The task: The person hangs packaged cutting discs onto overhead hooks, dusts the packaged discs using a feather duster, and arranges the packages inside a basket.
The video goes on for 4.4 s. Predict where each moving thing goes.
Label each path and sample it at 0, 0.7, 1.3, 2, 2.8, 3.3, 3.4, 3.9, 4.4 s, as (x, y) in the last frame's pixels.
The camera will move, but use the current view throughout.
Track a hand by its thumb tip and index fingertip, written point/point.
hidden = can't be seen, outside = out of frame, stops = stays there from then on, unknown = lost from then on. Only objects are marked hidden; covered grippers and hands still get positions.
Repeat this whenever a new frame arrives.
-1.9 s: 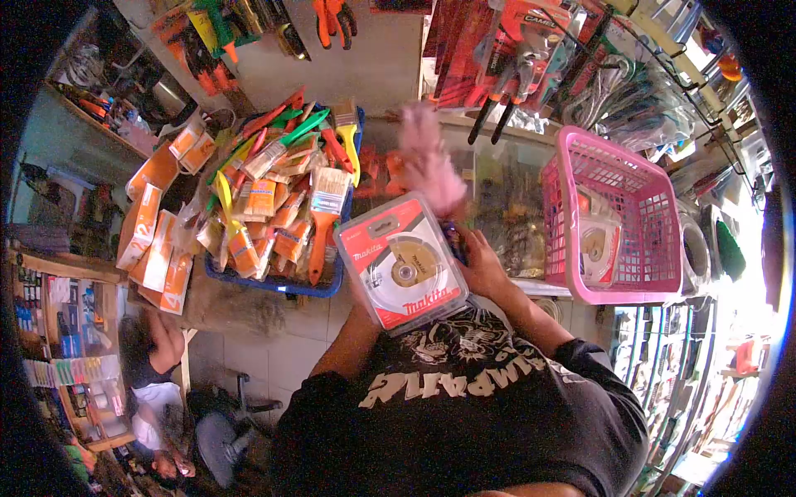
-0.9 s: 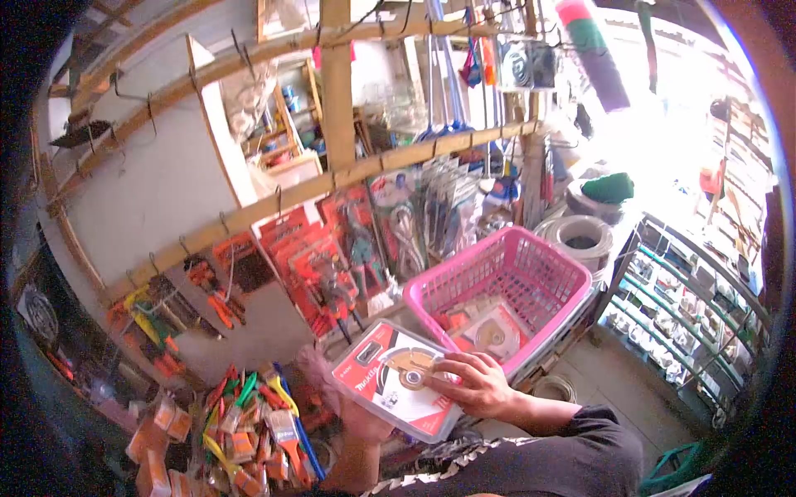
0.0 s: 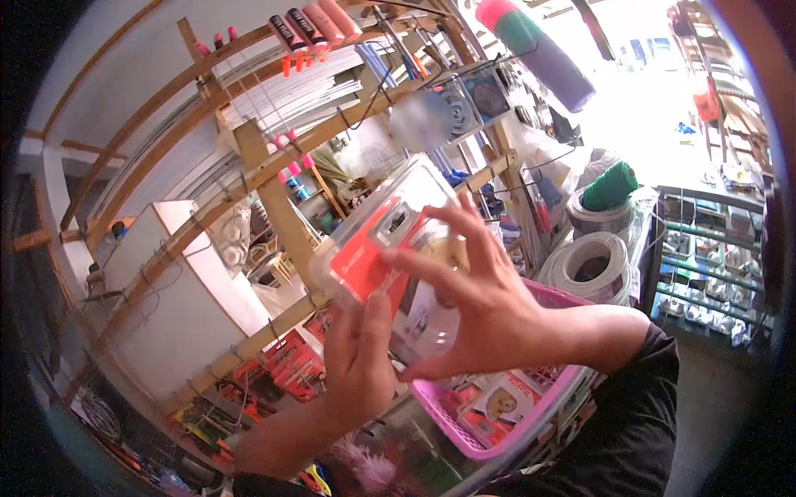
red Makita cutting disc package: (404, 261) (474, 122) (462, 99) (467, 112) (423, 122) (409, 126) (409, 122) (411, 119) (426, 135)
left hand: (377, 302)/(383, 269) (442, 133)/(425, 117) (429, 94)/(395, 74) (422, 95)/(392, 89) (406, 119)/(376, 87) (395, 136)/(374, 102) (397, 138)/(378, 103) (407, 156)/(400, 127) (449, 257)/(446, 230)
right hand: (420, 362)/(392, 262) (452, 169)/(459, 102) (435, 128)/(449, 65) (437, 138)/(447, 80) (399, 147)/(403, 102) (391, 146)/(394, 105) (390, 147)/(393, 104) (393, 149)/(396, 118) (455, 234)/(453, 211)

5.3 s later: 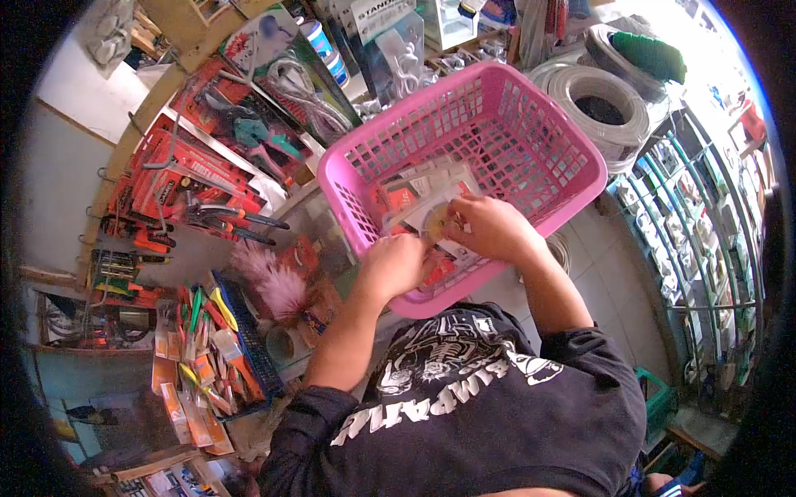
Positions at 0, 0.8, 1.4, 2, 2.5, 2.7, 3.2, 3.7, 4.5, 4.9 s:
red Makita cutting disc package: (435, 227) (443, 228) (441, 229) (467, 159) (436, 141) (365, 261) (312, 334) (319, 351) (305, 318) (301, 318)
pink feather duster: (274, 281) (274, 281) (274, 281) (274, 281) (274, 281) (274, 281) (274, 281) (276, 280) (327, 305) (319, 307)
left hand: (437, 257)/(422, 250) (442, 247)/(420, 227) (420, 224)/(414, 212) (389, 199)/(354, 174) (328, 224)/(357, 194) (273, 288)/(319, 251) (291, 360)/(291, 341) (296, 368)/(306, 357) (266, 332)/(286, 313) (262, 333)/(286, 311)
right hand: (452, 237)/(463, 222) (459, 220)/(474, 196) (470, 202)/(476, 191) (524, 156)/(526, 147) (483, 212)/(464, 179) (410, 321)/(392, 262) (330, 316)/(333, 313) (297, 328)/(311, 308) (376, 362)/(375, 348) (364, 361)/(369, 349)

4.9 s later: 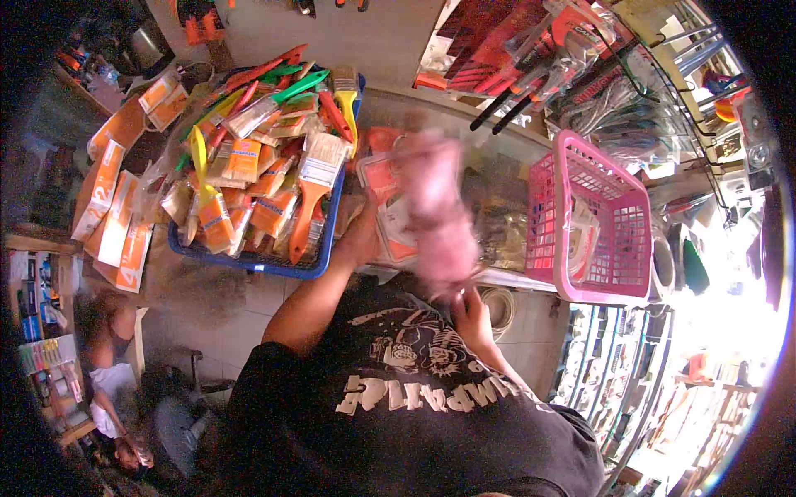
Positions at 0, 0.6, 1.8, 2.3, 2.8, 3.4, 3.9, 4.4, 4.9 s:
red Makita cutting disc package: (403, 207) (394, 212) (418, 205) (419, 206) (417, 206) (408, 206) (408, 207) (411, 201) (418, 203)
pink feather duster: (437, 214) (443, 212) (408, 228) (397, 236) (404, 233) (420, 228) (419, 228) (423, 223) (416, 227)
left hand: (369, 187)/(406, 188) (370, 189)/(408, 190) (371, 199)/(396, 196) (379, 191)/(408, 190) (371, 189)/(402, 185) (365, 192)/(396, 191) (364, 191)/(397, 186) (393, 190)/(408, 190) (373, 204)/(393, 190)

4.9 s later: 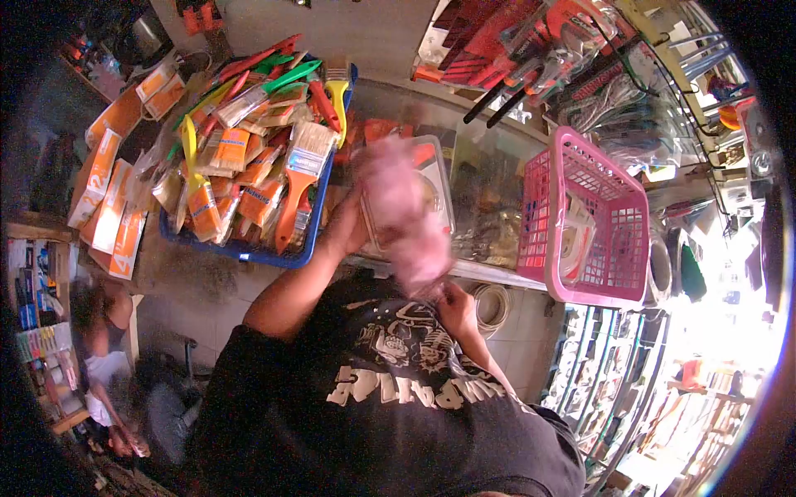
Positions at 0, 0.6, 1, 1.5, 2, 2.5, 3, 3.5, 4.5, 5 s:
red Makita cutting disc package: (408, 195) (399, 197) (409, 197) (408, 195) (404, 193) (405, 193) (417, 187) (430, 182) (428, 196) (409, 184)
pink feather duster: (405, 220) (437, 205) (415, 210) (406, 212) (409, 217) (421, 208) (408, 216) (419, 220) (434, 201) (446, 193)
left hand: (362, 196)/(383, 182) (366, 176)/(397, 176) (362, 175)/(396, 176) (368, 178)/(395, 175) (357, 176)/(390, 170) (366, 180)/(394, 174) (368, 177)/(395, 174) (387, 187)/(403, 158) (406, 171)/(435, 155) (386, 162)/(413, 148)
right hand: (433, 290)/(438, 286) (435, 285)/(437, 287) (436, 287)/(440, 285) (432, 283)/(436, 280) (439, 287)/(445, 291) (443, 284)/(446, 280) (449, 284)/(453, 286) (464, 284)/(467, 288) (465, 276)/(466, 284) (463, 277)/(463, 281)

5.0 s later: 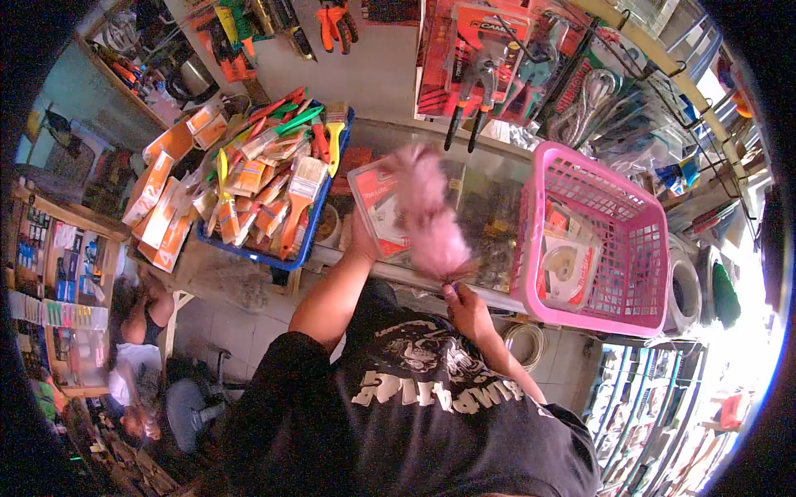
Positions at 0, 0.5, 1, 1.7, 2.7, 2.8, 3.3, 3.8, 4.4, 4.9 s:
pink feather duster: (429, 215) (426, 215) (435, 212) (399, 233) (380, 254) (426, 218) (409, 226) (403, 232) (439, 217) (436, 213)

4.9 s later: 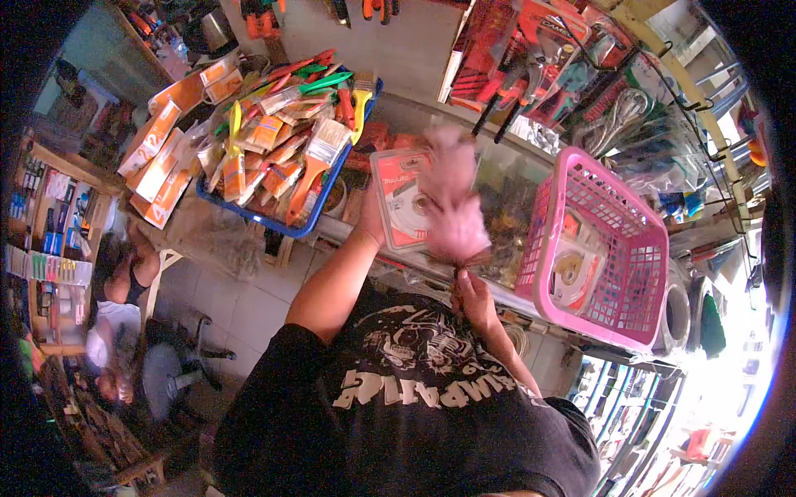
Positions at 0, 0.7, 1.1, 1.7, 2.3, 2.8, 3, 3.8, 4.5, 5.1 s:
red Makita cutting disc package: (413, 199) (424, 194) (424, 196) (418, 197) (411, 199) (379, 185) (380, 185) (408, 178) stops
pink feather duster: (454, 199) (409, 221) (403, 223) (427, 209) (421, 207) (434, 198) (411, 204) (414, 215) (435, 194) (421, 201)
left hand: (392, 166)/(420, 159) (391, 178)/(423, 168) (383, 166)/(420, 158) (381, 164)/(425, 162) (389, 168)/(433, 171) (360, 159)/(408, 163) (362, 166)/(400, 158) (396, 175)/(410, 150) (372, 157)/(411, 148) (371, 159)/(412, 152)
right hand: (457, 276)/(456, 293) (458, 279)/(458, 300) (456, 282)/(457, 297) (457, 280)/(456, 299) (448, 277)/(443, 295) (443, 275)/(436, 296) (439, 276)/(433, 295) (461, 275)/(456, 289) (456, 274)/(458, 284) (455, 269)/(458, 285)

